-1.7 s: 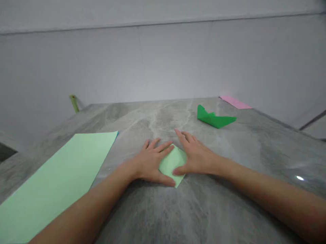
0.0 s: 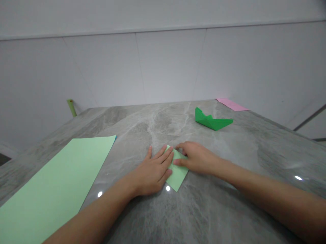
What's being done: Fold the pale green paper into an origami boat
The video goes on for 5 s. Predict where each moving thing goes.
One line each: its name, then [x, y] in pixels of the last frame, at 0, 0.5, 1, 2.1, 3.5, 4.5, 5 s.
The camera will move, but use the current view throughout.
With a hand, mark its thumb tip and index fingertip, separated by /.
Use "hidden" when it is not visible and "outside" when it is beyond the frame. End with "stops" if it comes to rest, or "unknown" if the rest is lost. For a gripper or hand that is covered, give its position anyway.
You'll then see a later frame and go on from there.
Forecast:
folded pale green paper: [174, 167] [170, 165] [169, 168] [166, 149] [168, 151] stops
left hand: [173, 172]/[178, 154] [165, 166]/[163, 150] [162, 160]/[159, 157] [159, 142]/[164, 145] [157, 141]/[164, 139] [151, 139]/[164, 139] [160, 142]/[166, 140]
right hand: [176, 160]/[175, 151] [173, 160]/[173, 149] [171, 155]/[172, 155] [175, 152]/[163, 147] [168, 164]/[157, 160] stops

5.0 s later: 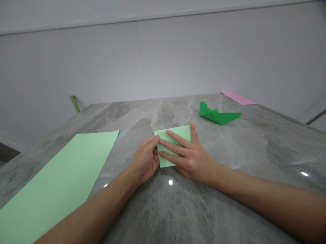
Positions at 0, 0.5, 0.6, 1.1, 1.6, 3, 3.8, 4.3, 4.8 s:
folded pale green paper: [174, 146] [174, 146] [173, 146] [176, 144] [176, 144] [175, 138] [174, 141] stops
left hand: [163, 137]/[169, 134] [162, 137]/[169, 133] [161, 137]/[169, 134] [170, 161]/[176, 141] [172, 163]/[176, 144] [172, 157]/[174, 135] [168, 141]/[161, 158] [168, 141]/[174, 159] [167, 141]/[169, 163]
right hand: [172, 159]/[161, 155] [172, 159]/[159, 156] [172, 160]/[159, 156] [174, 156]/[162, 152] [174, 157]/[161, 153] [176, 143]/[174, 144] [174, 147]/[175, 146] stops

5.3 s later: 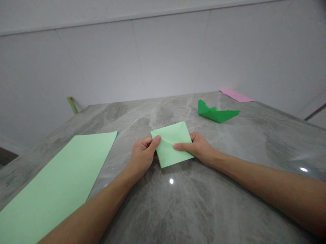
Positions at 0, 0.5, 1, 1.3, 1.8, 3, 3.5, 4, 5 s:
folded pale green paper: [173, 144] [173, 144] [174, 141] [177, 135] [177, 137] [175, 141] [171, 147] [172, 147] [169, 148]
left hand: [162, 138]/[163, 147] [160, 137]/[160, 149] [165, 139]/[167, 148] [173, 144]/[174, 152] [170, 145]/[178, 152] [171, 143]/[172, 146] [158, 135]/[162, 147] [158, 134]/[163, 142] [170, 148]/[169, 144]
right hand: [173, 148]/[173, 148] [173, 147]/[173, 149] [175, 145]/[173, 144] [177, 139]/[176, 141] [177, 139]/[175, 140] [174, 142]/[172, 143] [170, 148]/[170, 148] [170, 148]/[169, 148] [170, 150]/[170, 152]

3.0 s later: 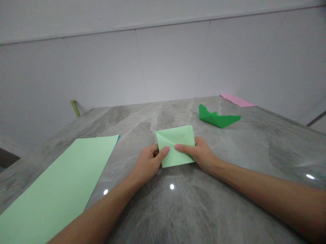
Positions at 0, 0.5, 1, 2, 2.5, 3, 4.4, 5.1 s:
folded pale green paper: [176, 146] [173, 152] [174, 152] [171, 154] [170, 152] [168, 149] stops
left hand: [172, 148]/[174, 151] [160, 140]/[164, 152] [160, 139]/[165, 146] [171, 153]/[171, 149] [172, 152]/[171, 146] [171, 149]/[170, 142] [174, 154]/[173, 144] [174, 154]/[173, 144]
right hand: [175, 147]/[173, 148] [171, 153]/[171, 153] [172, 154]/[170, 153] [171, 155]/[172, 157] [172, 156]/[175, 159] [173, 153]/[179, 159] stops

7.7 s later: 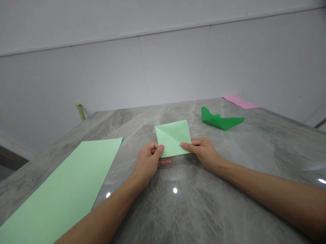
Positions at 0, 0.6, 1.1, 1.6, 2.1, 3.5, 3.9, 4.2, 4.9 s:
folded pale green paper: [173, 138] [172, 141] [170, 142] [168, 139] [167, 139] [175, 154] [175, 157] stops
left hand: [168, 145]/[162, 152] [174, 150]/[173, 148] [173, 151]/[172, 149] [170, 148]/[171, 147] [168, 147]/[170, 147] [177, 157]/[177, 153] [174, 153]/[174, 159] [170, 150]/[165, 167] [176, 158]/[175, 154]
right hand: [181, 145]/[180, 151] [179, 148]/[179, 152] [178, 150]/[178, 152] [180, 147]/[186, 159] [178, 148]/[189, 159] [178, 159]/[183, 164] [179, 164]/[179, 163] stops

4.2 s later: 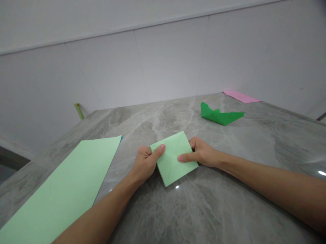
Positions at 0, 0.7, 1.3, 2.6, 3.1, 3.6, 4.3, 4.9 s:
folded pale green paper: [174, 158] [174, 155] [173, 154] [162, 140] [160, 138] [161, 138] [168, 147] [167, 151]
left hand: [168, 147]/[164, 164] [175, 155]/[174, 150] [175, 154]/[173, 149] [163, 142]/[162, 138] [161, 140]/[160, 136] [162, 140]/[161, 137] [164, 144]/[152, 124] [167, 148]/[169, 142]
right hand: [180, 163]/[179, 162] [178, 163]/[178, 161] [176, 160]/[179, 161] [178, 144]/[186, 152] [180, 143]/[179, 149] [180, 141]/[179, 144] [183, 140]/[180, 136] [183, 143]/[178, 139]

